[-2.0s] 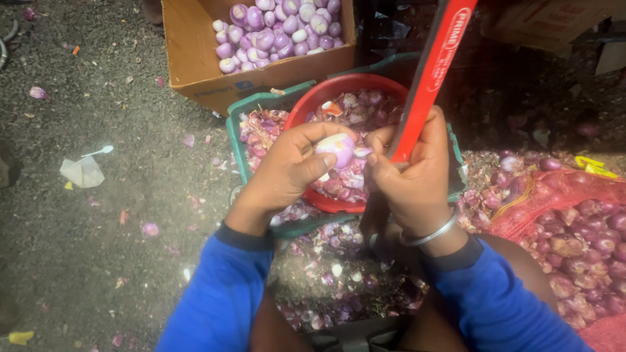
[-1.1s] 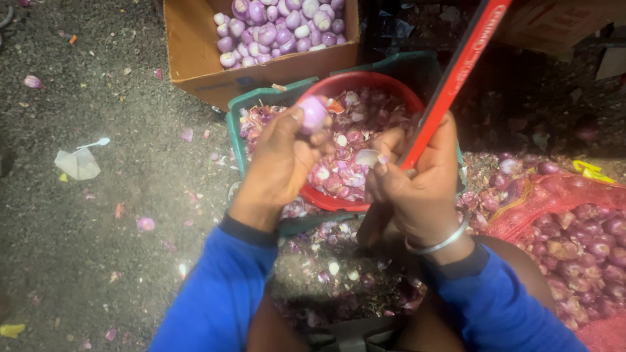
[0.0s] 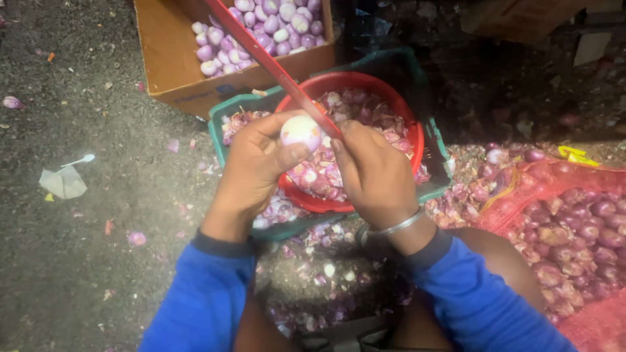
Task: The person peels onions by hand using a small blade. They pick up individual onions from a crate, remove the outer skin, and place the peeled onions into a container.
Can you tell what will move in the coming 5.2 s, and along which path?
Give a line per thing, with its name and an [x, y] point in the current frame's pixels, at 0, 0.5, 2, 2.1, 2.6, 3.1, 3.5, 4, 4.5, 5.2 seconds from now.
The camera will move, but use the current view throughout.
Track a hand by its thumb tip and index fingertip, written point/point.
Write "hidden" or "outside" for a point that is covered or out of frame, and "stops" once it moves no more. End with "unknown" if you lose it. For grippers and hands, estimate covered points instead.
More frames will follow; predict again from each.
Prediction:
red-bladed knife with wooden handle: [301, 100] [351, 110] [298, 129] [286, 135] [393, 112] [431, 106] [420, 112] [412, 111] [406, 107] [288, 110]
peeled pale purple onion: [300, 134] [312, 140] [157, 111] [155, 114] hidden hidden hidden hidden hidden hidden
red onion: hidden hidden hidden hidden hidden hidden hidden hidden [318, 144] [261, 147]
left hand: [304, 147]/[309, 118] [316, 160]/[317, 120] [129, 108]/[166, 108] [130, 111]/[165, 113] [218, 51]/[242, 58] [319, 156]/[317, 142] [310, 144]/[298, 132] [323, 163]/[318, 154] [327, 149]/[319, 135] [246, 122]/[269, 129]
right hand: [334, 143]/[337, 131] [330, 150]/[339, 123] [296, 179]/[306, 169] [296, 178]/[297, 165] [383, 138]/[381, 122] [422, 115]/[425, 92] [408, 120]/[411, 95] [402, 118]/[404, 92] [393, 117]/[396, 94] [308, 161]/[302, 158]

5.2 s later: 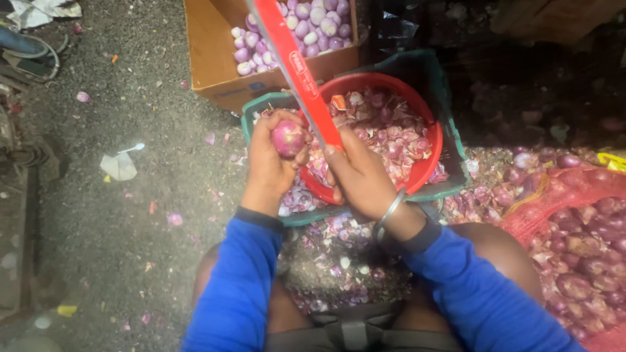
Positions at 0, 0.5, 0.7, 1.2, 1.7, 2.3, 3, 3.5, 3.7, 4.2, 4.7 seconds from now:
red-bladed knife with wooden handle: [313, 103] [314, 114] [315, 114] [312, 125] [292, 140] [294, 141] [291, 137] [332, 115] [316, 122] [316, 124] [324, 119]
red onion: [288, 137] [305, 146] [305, 148] [305, 144] [289, 141] [302, 137] [301, 125] [273, 127] [278, 129] [287, 134] [310, 145]
left hand: [275, 113]/[295, 120] [271, 105]/[318, 113] [263, 107]/[320, 116] [256, 112]/[305, 112] [236, 111]/[286, 104] [245, 107]/[296, 103] [273, 103]/[289, 101] [252, 95]/[278, 108] [233, 92]/[282, 114] [238, 97]/[295, 108] [265, 107]/[324, 112]
right hand: [329, 149]/[324, 147] [330, 159]/[323, 150] [330, 160]/[323, 149] [322, 177]/[314, 170] [307, 188]/[303, 188] [308, 184]/[301, 186] [314, 181]/[315, 175] [337, 157]/[331, 154] [328, 164]/[322, 162] [328, 165]/[321, 163] [330, 157]/[322, 146]

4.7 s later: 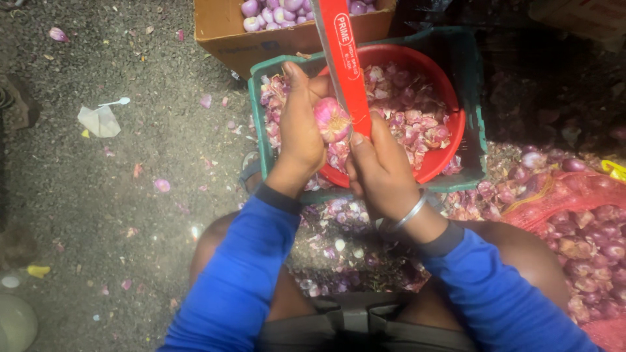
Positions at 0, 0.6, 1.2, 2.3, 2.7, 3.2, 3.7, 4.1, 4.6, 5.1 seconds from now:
red-bladed knife with wooden handle: [354, 90] [346, 87] [346, 92] [343, 97] [319, 104] [305, 107] [359, 89] [361, 84] [360, 84] [385, 85]
red onion: [331, 119] [328, 120] [336, 115] [347, 110] [336, 99] [312, 91] [337, 95] [344, 98] [347, 115] [356, 114]
left hand: [286, 69]/[350, 82] [274, 72]/[340, 81] [289, 74]/[350, 70] [327, 74]/[358, 87] [322, 83]/[345, 88] [315, 77]/[318, 82] [309, 58]/[353, 94] [324, 69]/[362, 93] [373, 139]/[366, 102] [389, 145]/[367, 93]
right hand: [356, 136]/[345, 122] [353, 135]/[345, 126] [349, 139]/[336, 118] [348, 144]/[335, 142] [331, 156]/[318, 148] [339, 160]/[341, 140] [363, 133]/[358, 119] [366, 128]/[367, 122] [370, 128]/[376, 113] [386, 121]/[389, 104]

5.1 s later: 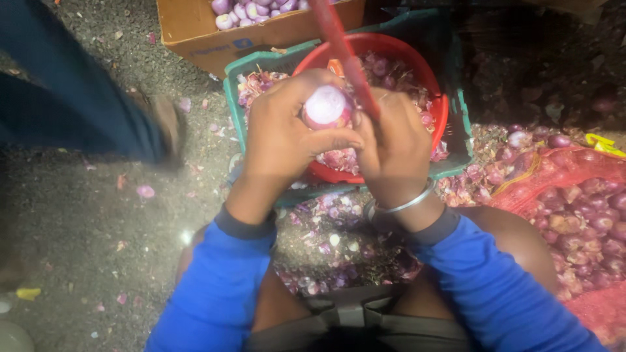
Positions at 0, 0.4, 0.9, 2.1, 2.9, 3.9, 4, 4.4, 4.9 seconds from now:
red-bladed knife with wooden handle: [354, 76] [357, 84] [362, 87] [373, 78] [387, 77] [427, 78] [429, 78] [447, 75] [387, 79]
red onion: [327, 109] [328, 117] [327, 121] [325, 105] [331, 108] [336, 109] [332, 105] [288, 83] [329, 90]
left hand: [363, 138]/[336, 85] [361, 151]/[332, 90] [355, 158]/[337, 101] [324, 119]/[324, 90] [339, 120]/[333, 96] [327, 105]/[342, 80] [320, 98]/[335, 78] [264, 65]/[304, 65] [325, 99]/[323, 57]
right hand: [359, 114]/[360, 95] [360, 113]/[366, 101] [360, 114]/[364, 105] [350, 117]/[356, 94] [365, 115]/[363, 102] [387, 91]/[389, 82] [391, 93]/[394, 82] [407, 88]/[413, 79] [345, 111]/[359, 88]

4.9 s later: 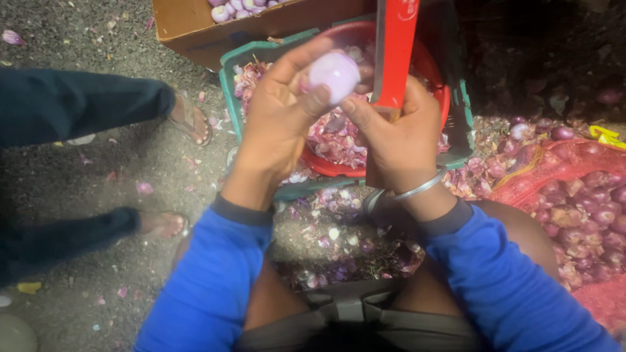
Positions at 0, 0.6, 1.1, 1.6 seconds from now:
red-bladed knife with wooden handle: [393, 66] [422, 61] [434, 61] [407, 50]
red onion: [333, 78] [347, 82] [349, 87] [340, 86]
left hand: [328, 87]/[326, 43] [346, 104]/[339, 52] [343, 100]/[347, 57] [331, 96]/[334, 64]
right hand: [349, 101]/[363, 76] [364, 88]/[367, 77] [381, 79]/[384, 69] [366, 87]/[366, 75]

